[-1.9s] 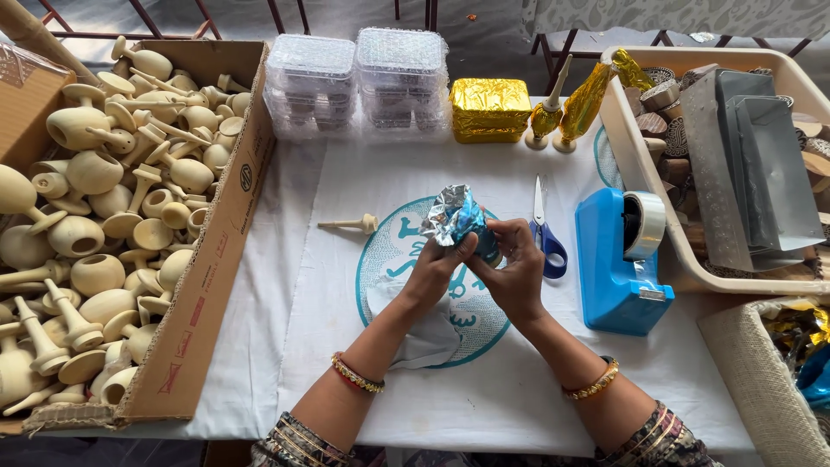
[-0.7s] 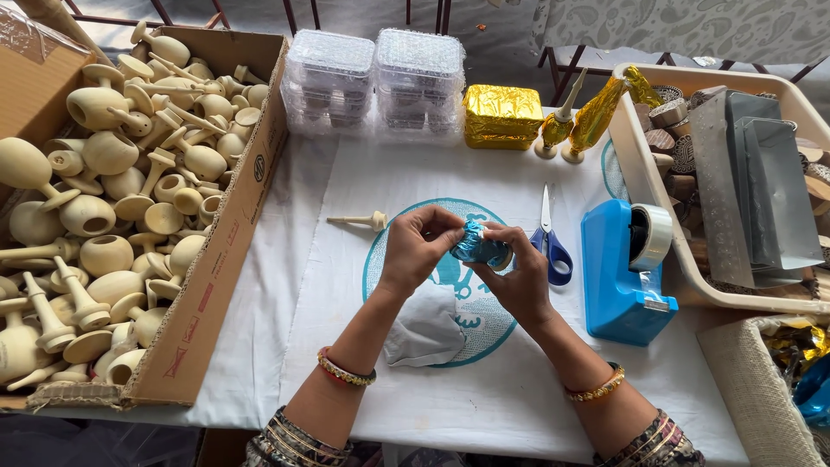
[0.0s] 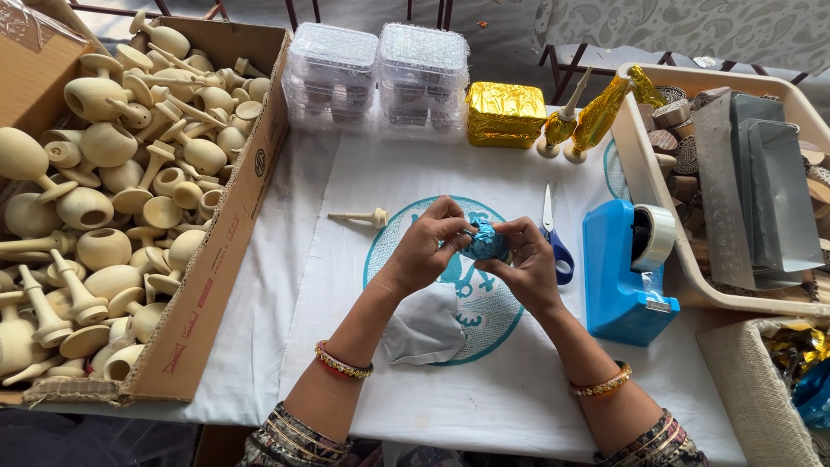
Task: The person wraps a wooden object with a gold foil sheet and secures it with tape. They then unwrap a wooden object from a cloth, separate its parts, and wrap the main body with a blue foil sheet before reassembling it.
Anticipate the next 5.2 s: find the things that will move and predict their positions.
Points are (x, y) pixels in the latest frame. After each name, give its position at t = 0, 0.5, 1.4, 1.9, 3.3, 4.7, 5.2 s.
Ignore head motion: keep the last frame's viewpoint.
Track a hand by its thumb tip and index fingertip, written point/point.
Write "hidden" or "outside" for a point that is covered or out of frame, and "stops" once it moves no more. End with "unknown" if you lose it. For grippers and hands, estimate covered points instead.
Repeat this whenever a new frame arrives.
wooden pot body wrapped in blue foil: (486, 243) (483, 248) (490, 245) (482, 248) (469, 252) (496, 259) (474, 258)
pointed wooden spindle lid: (362, 217) (362, 217) (362, 217) (362, 217) (473, 230) hidden (487, 228)
left hand: (475, 242)/(477, 235) (471, 238)/(468, 239) (489, 244)/(484, 235) (488, 239)/(488, 203) (466, 222)/(466, 220) (489, 247)/(490, 237) (481, 239)/(487, 206)
right hand: (479, 263)/(497, 232) (477, 270)/(489, 238) (497, 257)/(498, 229) (500, 252)/(484, 226) (474, 274)/(476, 226) (470, 268)/(475, 255) (470, 272)/(468, 231)

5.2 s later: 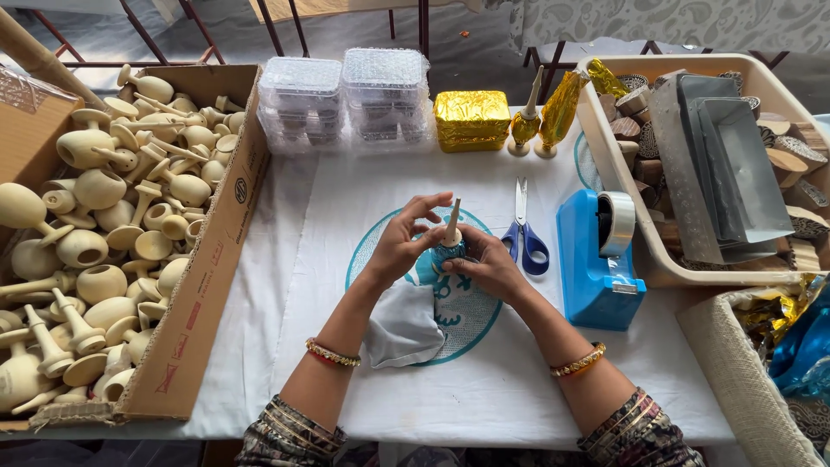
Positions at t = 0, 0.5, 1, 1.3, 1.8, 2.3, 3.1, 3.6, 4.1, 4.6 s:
wooden pot body wrapped in blue foil: (449, 254) (448, 248) (442, 251) (447, 250) (449, 243) (430, 235) (441, 245) (425, 229) (436, 228) (454, 228)
pointed wooden spindle lid: (453, 223) (452, 222) (459, 224) (465, 224) (471, 217) (431, 197) (428, 211) (403, 188) (422, 180) (454, 171)
left hand: (448, 234)/(452, 202) (445, 237)/(454, 229) (451, 262)/(447, 206) (465, 274)/(457, 232) (463, 263)/(451, 234) (459, 247)/(447, 225) (455, 275)/(463, 215) (439, 240)/(443, 211) (433, 234)/(443, 211) (443, 246)/(448, 219)
right hand: (444, 267)/(442, 229) (442, 260)/(441, 226) (455, 236)/(452, 231) (456, 237)/(452, 231) (460, 230)/(458, 221) (464, 233)/(456, 198) (456, 244)/(458, 233) (452, 233)/(456, 228) (448, 247)/(457, 213) (462, 238)/(469, 211)

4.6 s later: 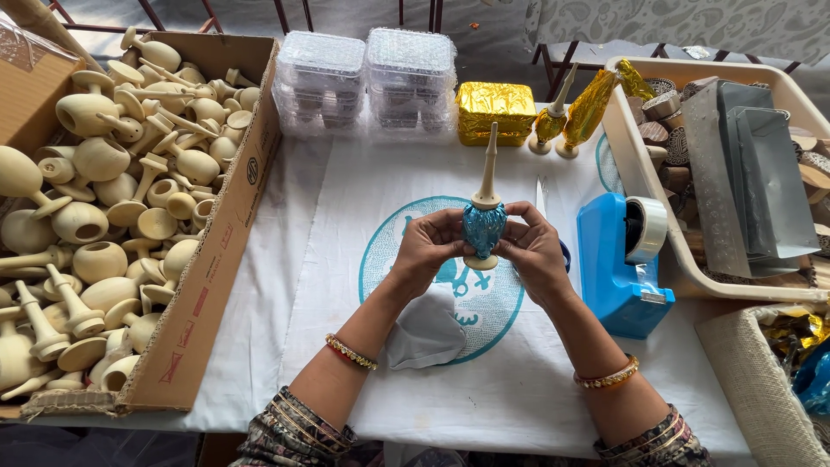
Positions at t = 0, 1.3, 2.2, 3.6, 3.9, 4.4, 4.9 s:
wooden pot body wrapped in blue foil: (484, 230) (474, 220) (498, 217) (484, 232) (481, 234) (502, 222) (498, 225)
pointed wooden spindle lid: (489, 170) (479, 161) (520, 167) (493, 200) (489, 205) (532, 187) (522, 183)
left hand: (473, 248)/(478, 219) (465, 232)/(450, 215) (490, 244)/(494, 235) (475, 236)/(475, 235) (471, 236)/(473, 232) (490, 243)/(490, 231) (489, 244)/(492, 240)
right hand: (491, 241)/(499, 212) (488, 242)/(490, 219) (495, 235)/(508, 223) (486, 245)/(490, 239) (483, 247)/(486, 245) (497, 239)/(498, 232) (498, 244)/(498, 233)

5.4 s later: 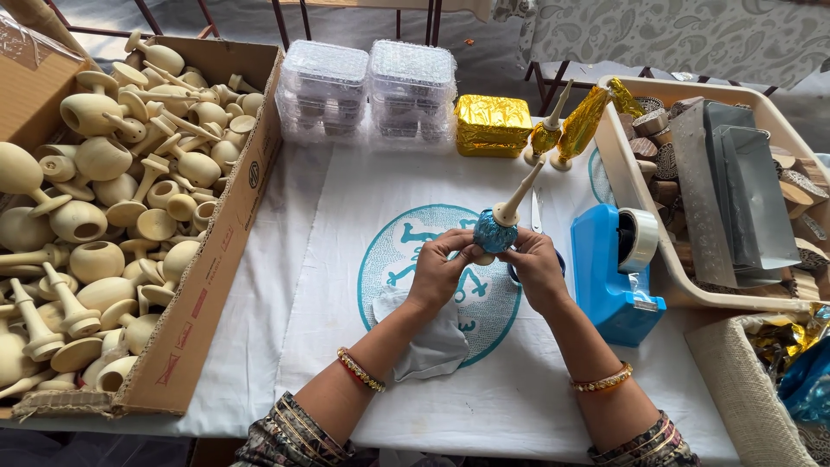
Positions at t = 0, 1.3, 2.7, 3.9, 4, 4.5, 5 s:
pointed wooden spindle lid: (519, 195) (503, 178) (495, 188) (523, 181) (522, 175) (523, 185) (527, 189)
left hand: (480, 248)/(486, 239) (479, 252)/(484, 244) (472, 246)/(471, 242) (469, 239)/(478, 237) (470, 239)/(478, 236) (466, 237)/(464, 237) (468, 240)/(464, 240)
right hand: (495, 247)/(491, 242) (491, 248)/(493, 243) (478, 259)/(478, 250) (488, 245)/(491, 238) (488, 243)/(493, 238) (628, 267)/(631, 261) (650, 271)/(679, 251)

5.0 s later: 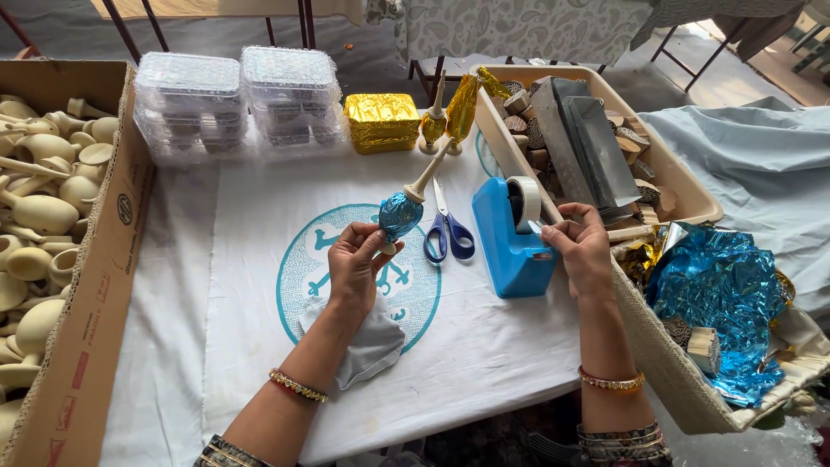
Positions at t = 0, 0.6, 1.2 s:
strip of clear tape: (536, 227) (540, 259) (543, 258)
right hand: (543, 228)/(560, 207) (546, 265)/(567, 248) (535, 278)/(553, 259)

